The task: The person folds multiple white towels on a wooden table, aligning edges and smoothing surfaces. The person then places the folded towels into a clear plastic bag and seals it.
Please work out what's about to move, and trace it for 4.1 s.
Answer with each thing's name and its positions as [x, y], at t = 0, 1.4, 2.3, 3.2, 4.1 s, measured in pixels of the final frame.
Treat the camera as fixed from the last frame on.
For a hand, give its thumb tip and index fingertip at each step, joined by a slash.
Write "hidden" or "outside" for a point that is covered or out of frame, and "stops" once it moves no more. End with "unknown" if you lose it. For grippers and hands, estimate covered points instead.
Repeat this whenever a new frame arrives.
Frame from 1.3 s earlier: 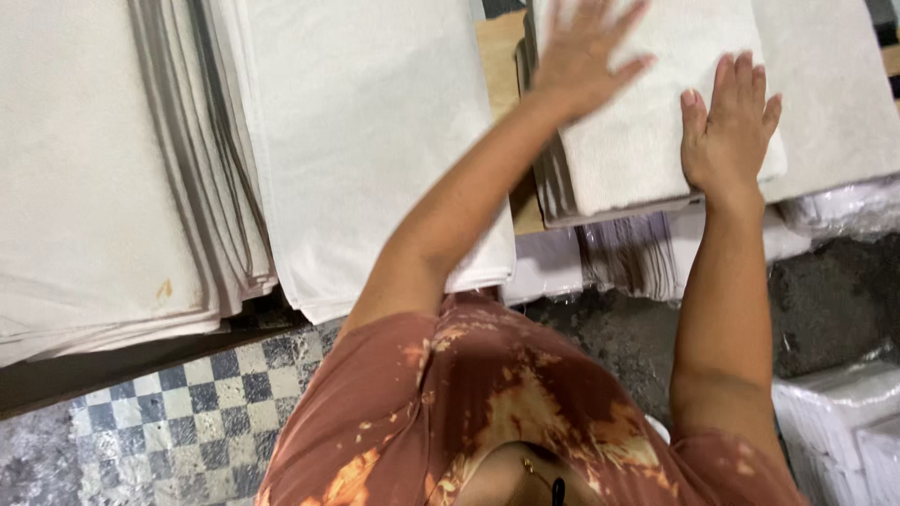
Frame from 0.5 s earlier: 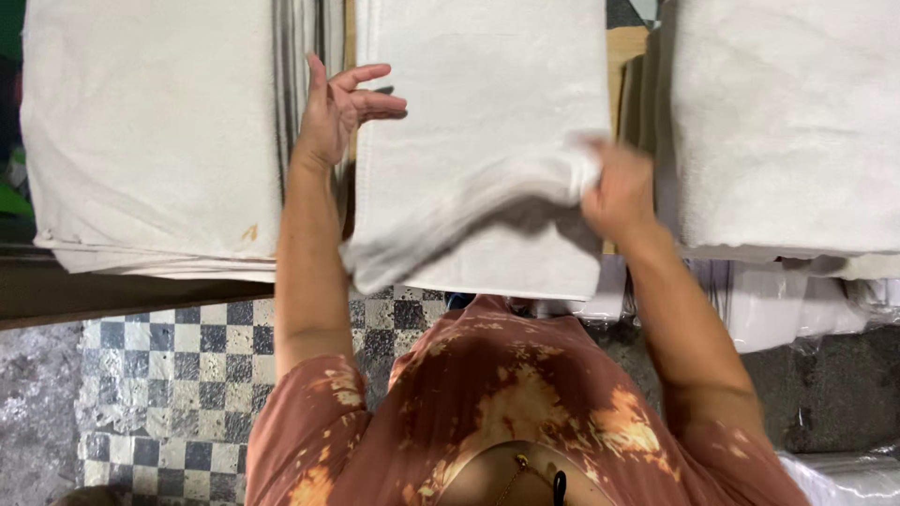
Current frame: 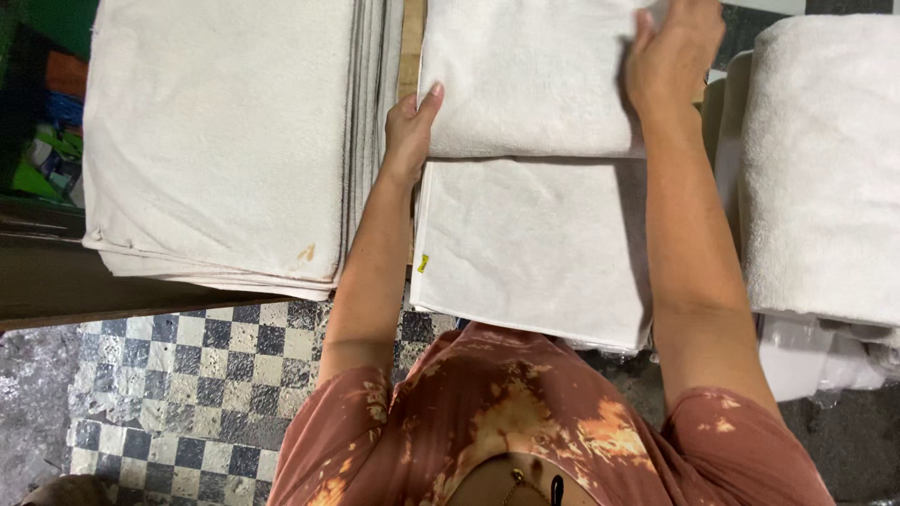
white towel: [534, 70] [559, 68] outside [893, 172] [893, 172]
white towel: [532, 239] [532, 239] [532, 239] [532, 239] [594, 88]
left hand: [439, 89]/[445, 97] [453, 107]/[433, 106] outside [479, 118]/[480, 104] [398, 73]/[472, 87]
right hand: [639, 21]/outside [720, 20]/outside outside outside [734, 58]/[732, 52]

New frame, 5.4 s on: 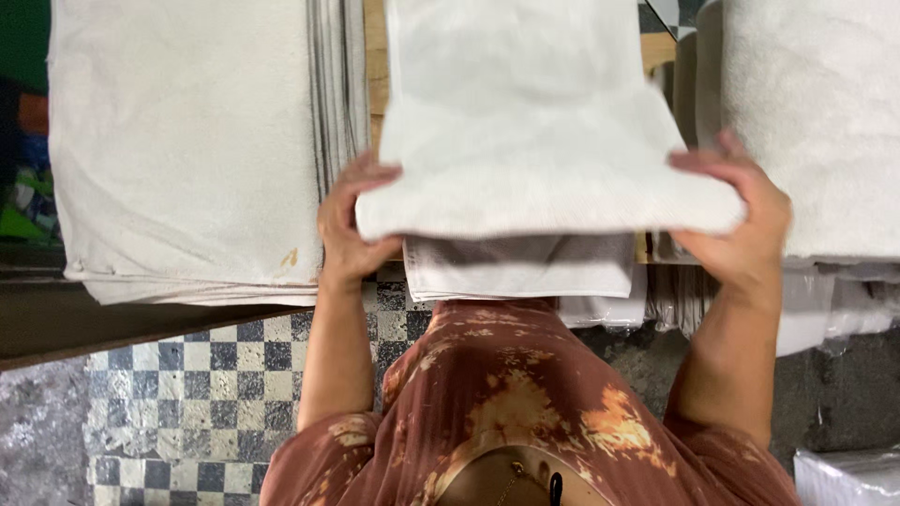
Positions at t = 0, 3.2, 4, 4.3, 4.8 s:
white towel: [534, 148] [886, 110] stops
white towel: [520, 270] [520, 270] [613, 154] [588, 121] [564, 65]
left hand: [404, 219]/[385, 176] outside [411, 118]/[477, 127] [391, 111]/[464, 111] [459, 98]/[455, 115]
right hand: [647, 207]/[684, 164] [854, 306]/[859, 282] [658, 259]/[637, 245] [691, 69]/[693, 71] [601, 30]/outside

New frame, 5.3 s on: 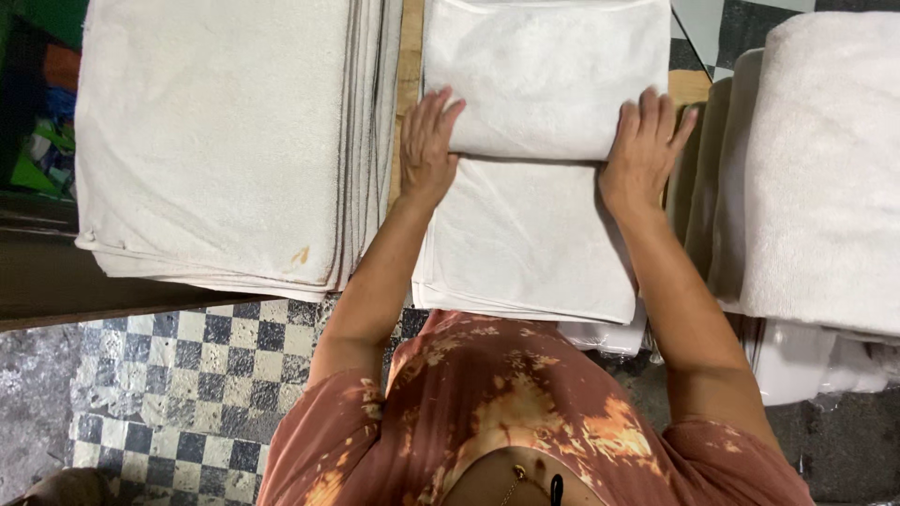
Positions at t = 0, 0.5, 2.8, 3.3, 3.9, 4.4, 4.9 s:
white towel: [541, 77] [565, 216] outside outside stops
white towel: [523, 232] [523, 232] [523, 232] [523, 232] [523, 232] [562, 165] [561, 68]
left hand: [446, 141]/[459, 96] [452, 289]/[460, 251] unknown
right hand: [625, 135]/[625, 108] [661, 293]/[695, 256] outside outside [736, 324]/[749, 282] [641, 261]/[617, 246] [671, 18]/[681, 11]

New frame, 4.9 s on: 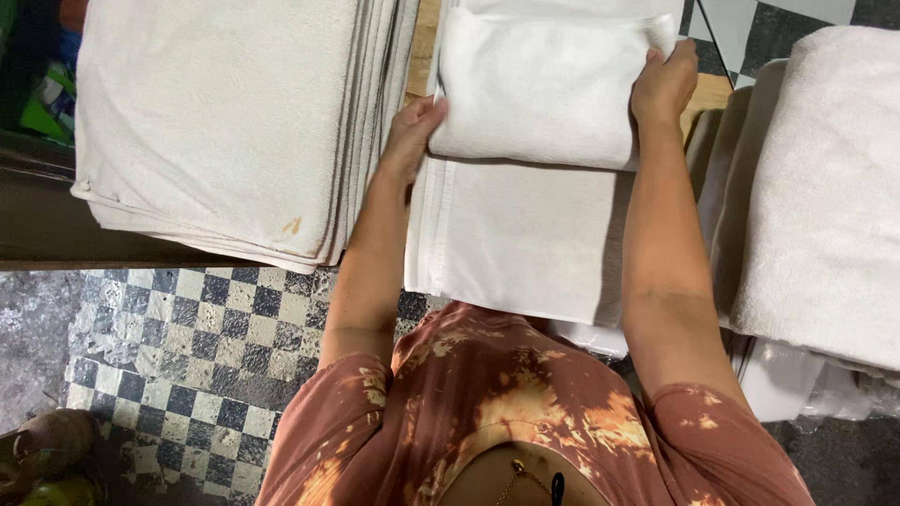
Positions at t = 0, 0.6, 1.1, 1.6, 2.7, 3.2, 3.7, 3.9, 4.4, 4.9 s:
white towel: [548, 84] [546, 79] [555, 65] [581, 141] outside outside outside outside outside hidden
stack of folded white towels: [802, 211] [802, 211] [802, 211] [802, 211] [802, 211] [802, 211] [802, 211] [823, 263] outside outside
left hand: [435, 95]/[449, 96] [448, 91]/[433, 95] [457, 120]/[469, 84] [465, 210]/[438, 161] unknown
right hand: [662, 45]/[673, 39] [579, 79]/[606, 39] [639, 128]/[640, 113] [694, 164]/[726, 127] outside outside [797, 364]/[890, 391] [736, 337]/[752, 335] [788, 198]/[805, 224] [822, 148]/[840, 139]

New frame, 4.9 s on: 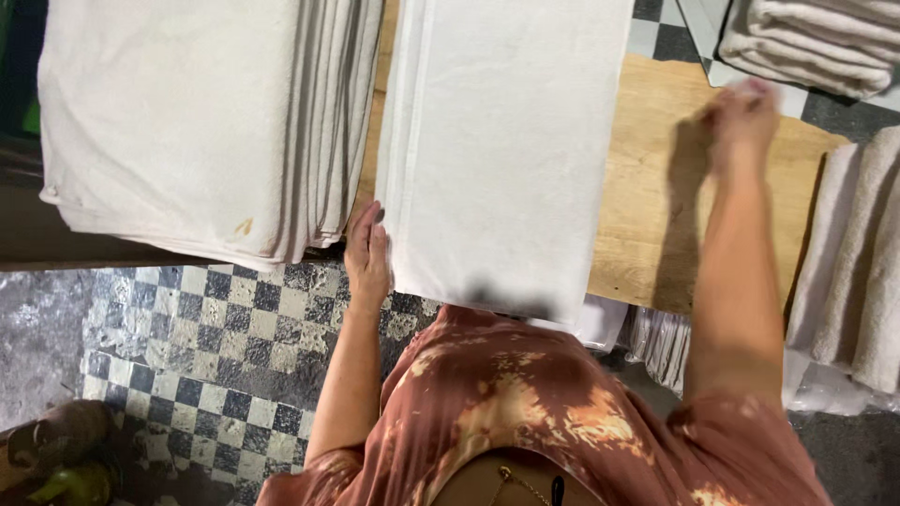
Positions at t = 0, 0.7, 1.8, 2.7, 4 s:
white towel: [499, 141] [452, 200] [472, 110] [471, 191] [501, 63]
left hand: [375, 225]/[377, 205] [370, 192]/[351, 173] [398, 115]/[403, 115] [395, 254]/[404, 210] [402, 126]/[409, 121]
right hand: [728, 78]/[749, 68] [579, 286]/[566, 260] [545, 83]/[561, 31] [574, 233]/[587, 216] outside

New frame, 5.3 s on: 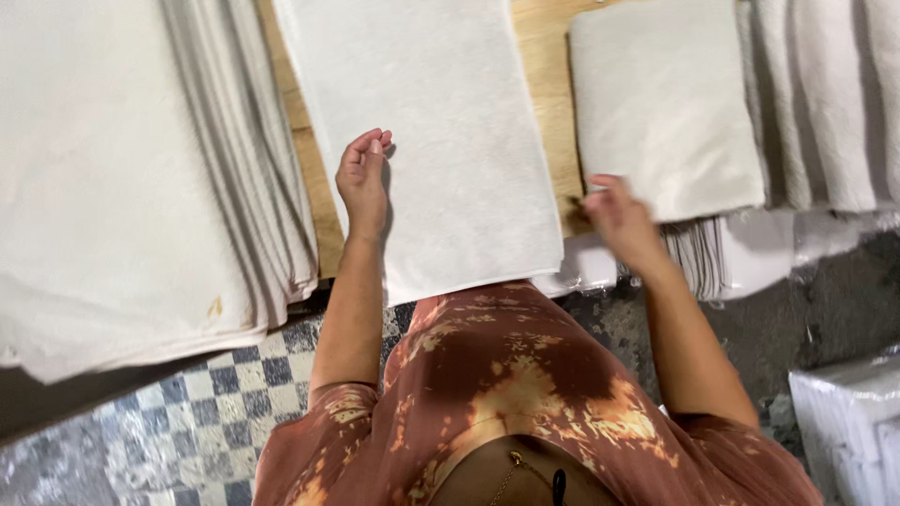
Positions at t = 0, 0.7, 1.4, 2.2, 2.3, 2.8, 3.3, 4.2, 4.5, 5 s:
white towel: [429, 134] [429, 83] [422, 66] [454, 170] [455, 166] [451, 137] [465, 132] [435, 110] [606, 99] [679, 113]
left hand: [377, 142]/[380, 131] [277, 125]/[354, 129] [342, 117]/[323, 112] [387, 253]/[378, 219] [387, 254]/[383, 225] [361, 79]/[351, 65] [361, 147]/[394, 168] [343, 128]/[315, 128] [478, 30]/outside [695, 162]/[695, 97]
right hand: [593, 205]/[595, 190] [521, 44]/[531, 45] [470, 36]/outside [554, 194]/[556, 166] [556, 217]/[553, 189] [562, 231]/[554, 197] [596, 177]/[604, 137] [543, 114]/[544, 119] [664, 198]/[679, 176] [686, 189]/[671, 198]

